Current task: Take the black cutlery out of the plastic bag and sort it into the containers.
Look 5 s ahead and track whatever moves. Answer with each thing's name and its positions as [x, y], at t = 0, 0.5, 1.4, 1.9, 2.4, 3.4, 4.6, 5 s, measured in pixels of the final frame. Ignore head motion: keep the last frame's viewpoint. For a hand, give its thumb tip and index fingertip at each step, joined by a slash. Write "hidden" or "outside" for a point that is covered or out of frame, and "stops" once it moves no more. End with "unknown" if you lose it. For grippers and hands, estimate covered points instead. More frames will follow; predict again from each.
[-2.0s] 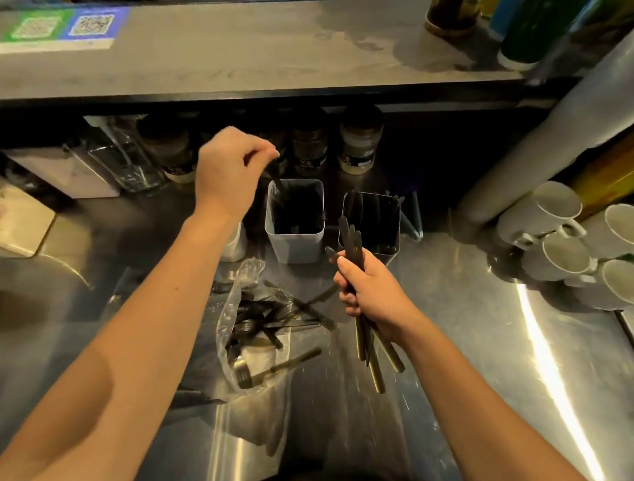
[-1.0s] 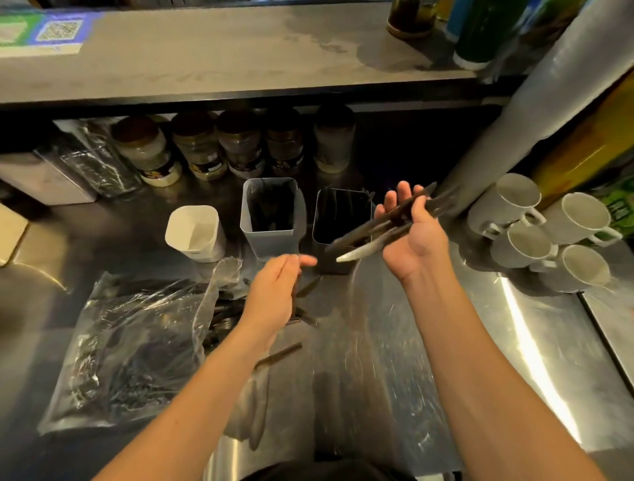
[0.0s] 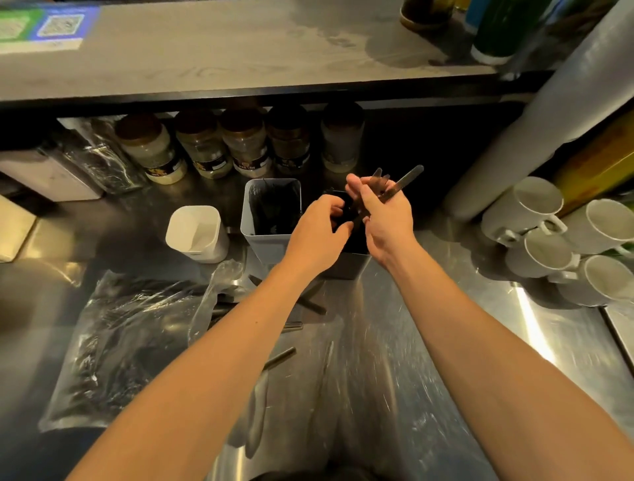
clear plastic bag: [134, 342] [134, 342] [134, 342] [140, 350] [117, 345] [178, 332] [115, 357] [129, 356]
bunch of black plastic knives: [371, 203] [333, 221] [342, 227] hidden hidden hidden hidden hidden
bundle of black forks and knives: hidden hidden hidden hidden hidden hidden [241, 317] [308, 304]
left hand: [351, 221]/[344, 202] [325, 377]/[323, 359] [318, 250]/[313, 236] [202, 354]/[211, 335] [115, 361]/[111, 340] [132, 346]/[109, 332] [160, 309]/[159, 288] [197, 274]/[196, 263]
right hand: [360, 189]/[360, 185] [346, 208]/[335, 198] [351, 258]/[337, 250] [222, 365]/[217, 368] [130, 347]/[148, 307] [181, 322]/[180, 296] [240, 324]/[242, 300] [280, 313]/[285, 297]

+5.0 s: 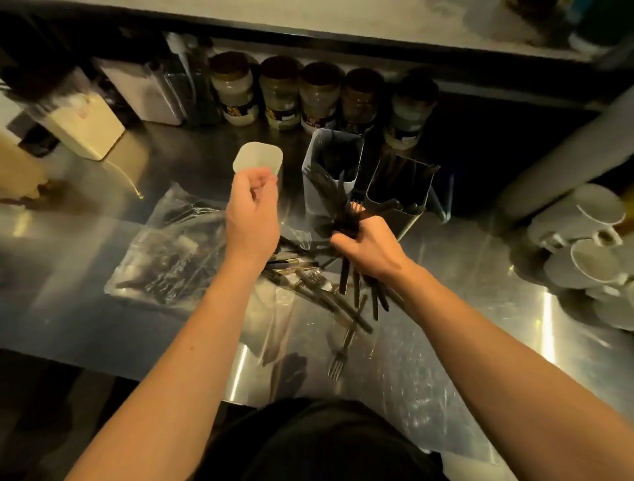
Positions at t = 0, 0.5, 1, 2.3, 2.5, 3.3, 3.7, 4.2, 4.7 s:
clear plastic bag: [183, 253] [175, 240] stops
bundle of black forks and knives: [352, 238] [372, 262] [358, 266] [369, 241] [372, 237] [357, 245] [351, 241] [356, 244] [363, 232]
few black plastic forks: hidden [338, 181] [306, 158] [324, 114] [326, 145] hidden hidden hidden hidden
few black plastic forks: hidden hidden hidden hidden hidden hidden [358, 177] [303, 104] [341, 146]
left hand: [269, 180]/[269, 172] [342, 169]/[357, 178] [281, 118]/[303, 123] [329, 80]/[333, 77] [336, 117]/[336, 106] [383, 164]/[359, 178] [362, 178]/[345, 186] [304, 57]/[298, 57] [350, 108]/[349, 120]
right hand: [326, 237]/[331, 229] [347, 233]/[358, 243] [336, 234]/[345, 251] [357, 208]/[354, 204] [360, 206]/[358, 201] [347, 199]/[346, 199] [323, 205]/[337, 188] [346, 197]/[351, 198] [351, 185]/[354, 188]

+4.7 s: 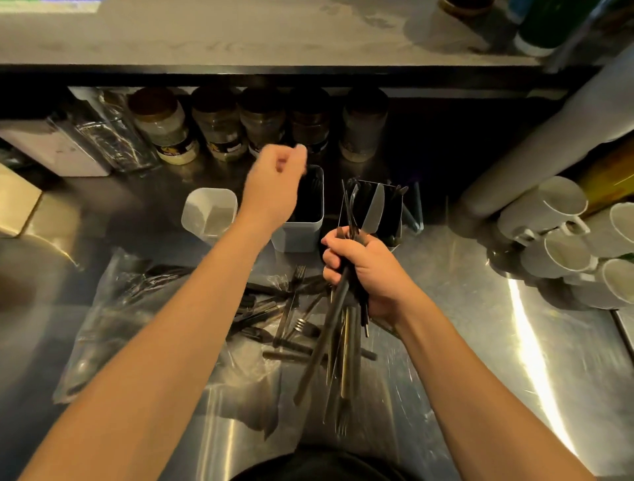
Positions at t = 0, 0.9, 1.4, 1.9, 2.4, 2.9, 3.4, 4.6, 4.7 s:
bundle of black forks and knives: [347, 293] [337, 295] [341, 297] [340, 288] [364, 306] [409, 325] [433, 255] [370, 276] [374, 277]
black plastic fork: hidden [315, 206] [252, 120] hidden hidden hidden hidden hidden hidden
few black plastic knives: hidden hidden hidden hidden [378, 213] [353, 149] [390, 214] hidden hidden
left hand: [304, 153]/[306, 163] [307, 195]/[313, 191] [231, 101]/[222, 98] [341, 204]/[346, 220] [394, 236]/[379, 239] [352, 121]/[358, 111] [456, 290]/[429, 246] [382, 291]/[380, 277] [382, 287]/[377, 257]
right hand: [323, 240]/[327, 245] [308, 274]/[303, 267] [315, 268]/[311, 268] [312, 252]/[312, 252] [344, 261]/[340, 257] [372, 259]/[386, 267] [438, 198]/[442, 219] [396, 196]/[380, 223] [390, 197]/[382, 215]

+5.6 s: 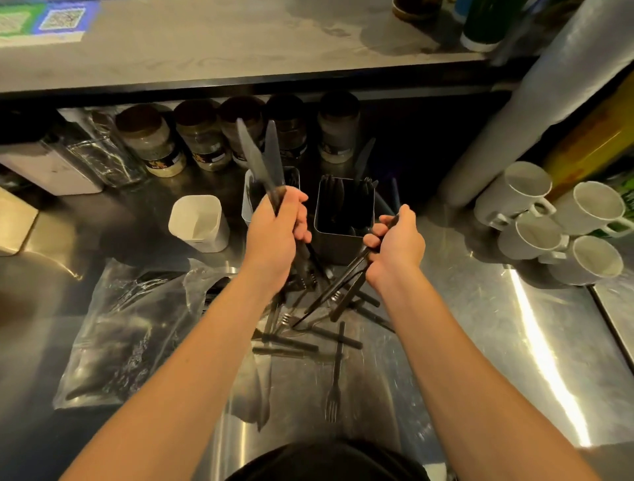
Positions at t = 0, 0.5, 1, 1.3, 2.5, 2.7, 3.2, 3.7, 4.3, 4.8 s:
bundle of black forks and knives: [357, 268] [386, 272] [377, 267] [370, 242] [393, 267] [395, 263] [367, 218] [311, 170] hidden hidden
pair of black plastic knives: [277, 193] [336, 175] [348, 202] hidden hidden hidden hidden hidden hidden hidden
black plastic knife: hidden hidden hidden hidden [341, 169] [351, 205] hidden hidden hidden hidden
black plastic fork: hidden hidden hidden hidden hidden hidden [352, 228] [202, 160] [259, 197] hidden
left hand: [291, 194]/[305, 203] [355, 175]/[354, 175] [343, 179]/[337, 163] [376, 258]/[374, 240] [349, 180]/[349, 166] [345, 191]/[347, 179] [353, 240]/[361, 255] [220, 165]/[220, 155] [219, 290]/[199, 259] [202, 313]/[207, 302]
right hand: [398, 211]/[378, 221] [421, 220]/[403, 230] [394, 216]/[388, 218] [399, 188]/[372, 198] [408, 210]/[402, 210] [417, 199]/[410, 205] [390, 184]/[375, 177] [322, 168]/[313, 154] [244, 240]/[239, 239] unknown

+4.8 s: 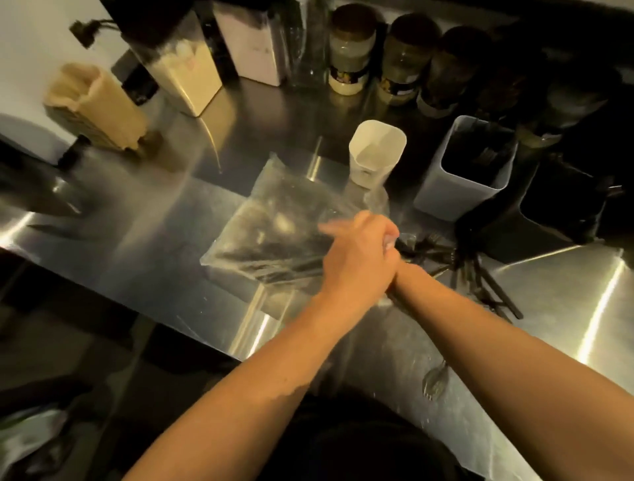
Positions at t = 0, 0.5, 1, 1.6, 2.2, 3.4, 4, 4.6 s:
clear plastic bag: [292, 228] [290, 230] [291, 236] [297, 239] [307, 237] [296, 225] stops
handful of mixed black cutlery: hidden hidden [290, 198] [327, 209] [394, 244] [566, 232] [542, 254] [536, 265]
bunch of black plastic forks: hidden hidden hidden hidden hidden [482, 261] [437, 234] [450, 163]
left hand: [385, 244]/[392, 236] [276, 215]/[277, 209] [277, 225]/[261, 210] [281, 223]/[261, 202] [279, 185]/[257, 179] [486, 280]/[490, 247] [455, 238]/[481, 242] [478, 158]/[484, 166]

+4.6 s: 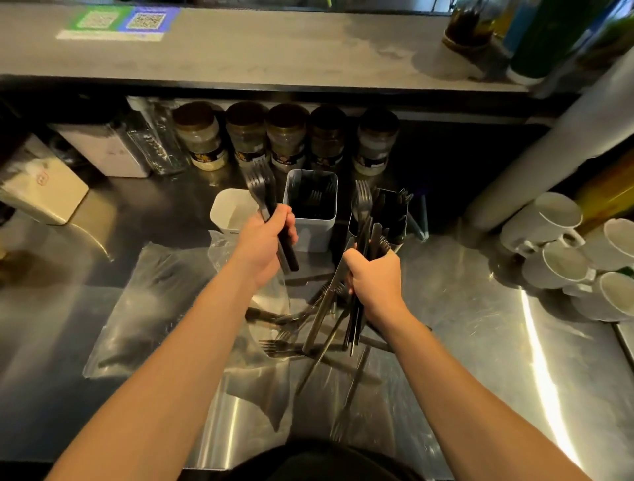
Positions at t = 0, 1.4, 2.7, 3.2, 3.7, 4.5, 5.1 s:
handful of mixed black cutlery: [359, 273] [361, 239] [432, 267] [419, 268] [405, 276] [364, 281] [364, 273]
bunch of black plastic forks: [272, 213] [306, 192] [314, 194] stops
pair of black plastic forks: hidden hidden hidden hidden [389, 203] [286, 139] [309, 185]
left hand: [287, 205]/[292, 211] [318, 203]/[308, 179] [394, 182]/[384, 163] [394, 214]/[397, 219] [397, 191]/[405, 193] [284, 120]/[287, 114] [307, 158]/[304, 146]
right hand: [345, 253]/[347, 255] [352, 218]/[358, 226] [416, 241]/[431, 248] [401, 244]/[413, 250] [384, 256]/[387, 252] [341, 259]/[343, 255] [344, 248]/[347, 245]

